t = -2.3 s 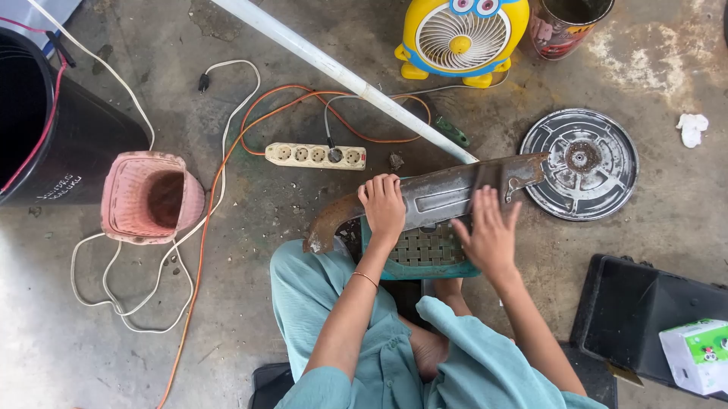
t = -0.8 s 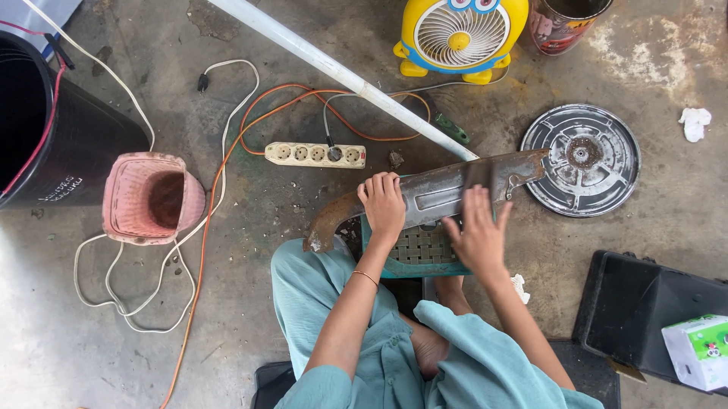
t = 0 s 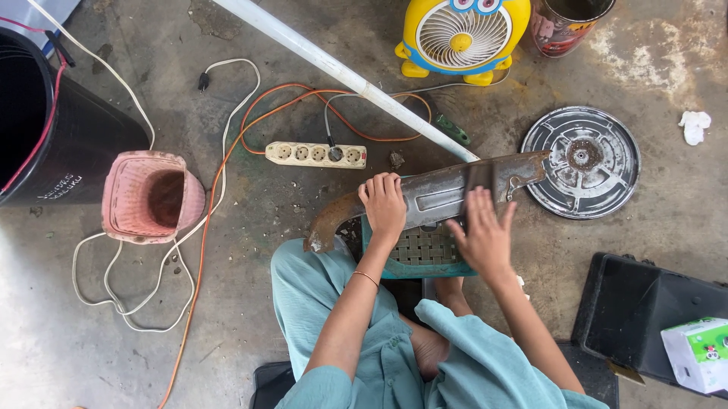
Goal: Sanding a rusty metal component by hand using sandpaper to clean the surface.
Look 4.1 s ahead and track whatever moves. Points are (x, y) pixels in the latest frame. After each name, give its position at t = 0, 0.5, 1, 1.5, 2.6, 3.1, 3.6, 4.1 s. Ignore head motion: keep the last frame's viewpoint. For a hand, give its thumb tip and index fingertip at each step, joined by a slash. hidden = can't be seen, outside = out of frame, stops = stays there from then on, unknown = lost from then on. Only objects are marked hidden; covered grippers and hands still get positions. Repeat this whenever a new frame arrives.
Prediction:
dark folded sandpaper: (480, 184) (476, 184) (423, 202) (508, 180) (437, 195) (508, 179) (417, 201) (511, 178)
right hand: (444, 223)/(469, 193) (446, 225)/(465, 192) (403, 255)/(418, 217) (467, 218)/(496, 188) (413, 249)/(428, 209) (471, 220)/(497, 189) (403, 252)/(410, 215) (468, 213)/(498, 186)

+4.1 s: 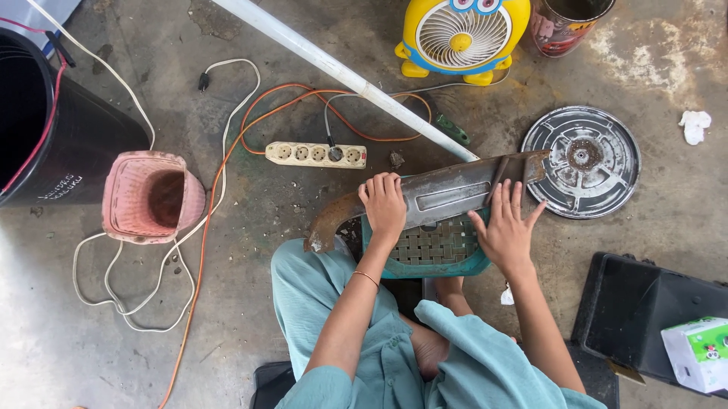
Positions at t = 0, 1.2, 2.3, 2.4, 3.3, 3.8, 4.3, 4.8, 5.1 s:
dark folded sandpaper: (511, 177) (426, 196) (419, 199) (440, 193) (451, 191) (446, 195) (494, 180) (418, 200) (457, 188)
right hand: (468, 212)/(497, 185) (404, 242)/(418, 207) (407, 246)/(416, 211) (423, 237)/(434, 203) (429, 237)/(443, 202) (419, 240)/(438, 205) (463, 220)/(486, 190) (403, 250)/(413, 211) (433, 234)/(451, 197)

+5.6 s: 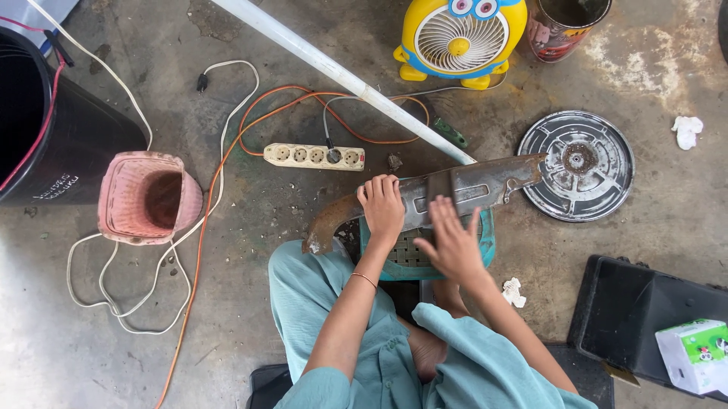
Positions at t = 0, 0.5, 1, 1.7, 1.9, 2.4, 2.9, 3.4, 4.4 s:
dark folded sandpaper: (440, 193) (454, 200) (431, 201) (491, 183) (431, 207) (498, 184) (445, 196) (434, 199) (445, 196)
right hand: (411, 240)/(429, 203) (431, 241)/(450, 218) (406, 250)/(423, 211) (450, 224)/(482, 190) (408, 256)/(425, 212) (462, 220)/(490, 189) (425, 243)/(437, 204) (407, 245)/(425, 206) (425, 241)/(439, 204)

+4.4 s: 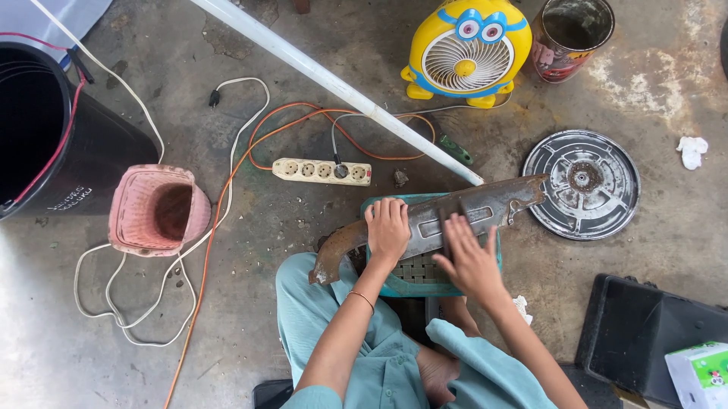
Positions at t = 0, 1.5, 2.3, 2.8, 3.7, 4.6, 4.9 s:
dark folded sandpaper: (450, 215) (470, 208) (442, 216) (473, 209) (484, 206) (487, 203) (420, 219)
right hand: (430, 259)/(444, 222) (443, 248)/(462, 213) (422, 259)/(435, 221) (436, 243)/(464, 211) (445, 237)/(474, 207) (448, 236)/(477, 206) (403, 267)/(414, 226)

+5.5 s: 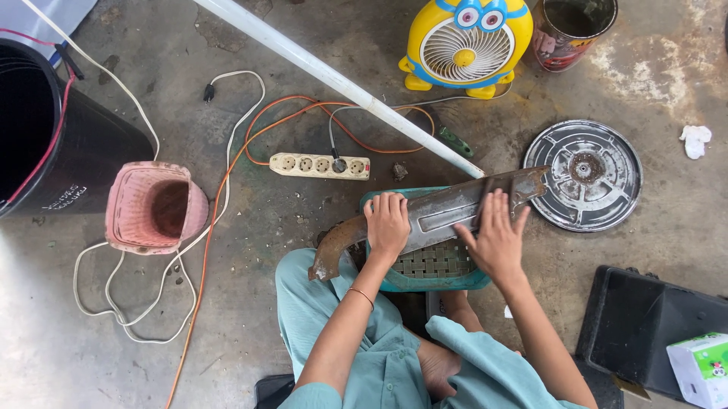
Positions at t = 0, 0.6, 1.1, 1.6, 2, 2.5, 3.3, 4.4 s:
dark folded sandpaper: (497, 192) (471, 199) (452, 205) (480, 199) (484, 199) (445, 209) (419, 215) (462, 201)
right hand: (453, 225)/(486, 196) (440, 239)/(462, 203) (420, 245)/(445, 208) (446, 237)/(471, 201) (443, 233)/(476, 202) (420, 252)/(437, 213) (400, 263)/(412, 223) (434, 242)/(454, 205)

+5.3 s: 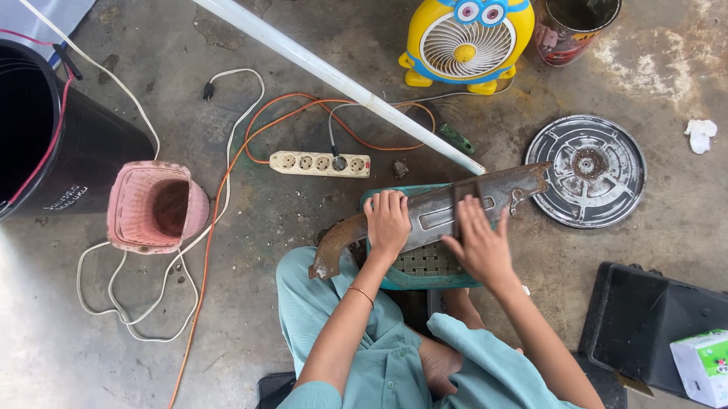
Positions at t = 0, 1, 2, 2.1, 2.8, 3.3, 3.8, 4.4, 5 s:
dark folded sandpaper: (466, 199) (506, 188) (507, 188) (498, 190) (497, 190) (420, 211) (506, 187) (441, 207) (441, 208)
right hand: (439, 238)/(458, 202) (469, 223)/(497, 192) (468, 219)/(499, 192) (456, 223)/(488, 194) (462, 224)/(489, 195) (401, 256)/(413, 218) (470, 219)/(497, 190) (421, 250)/(435, 212) (410, 251)/(434, 213)

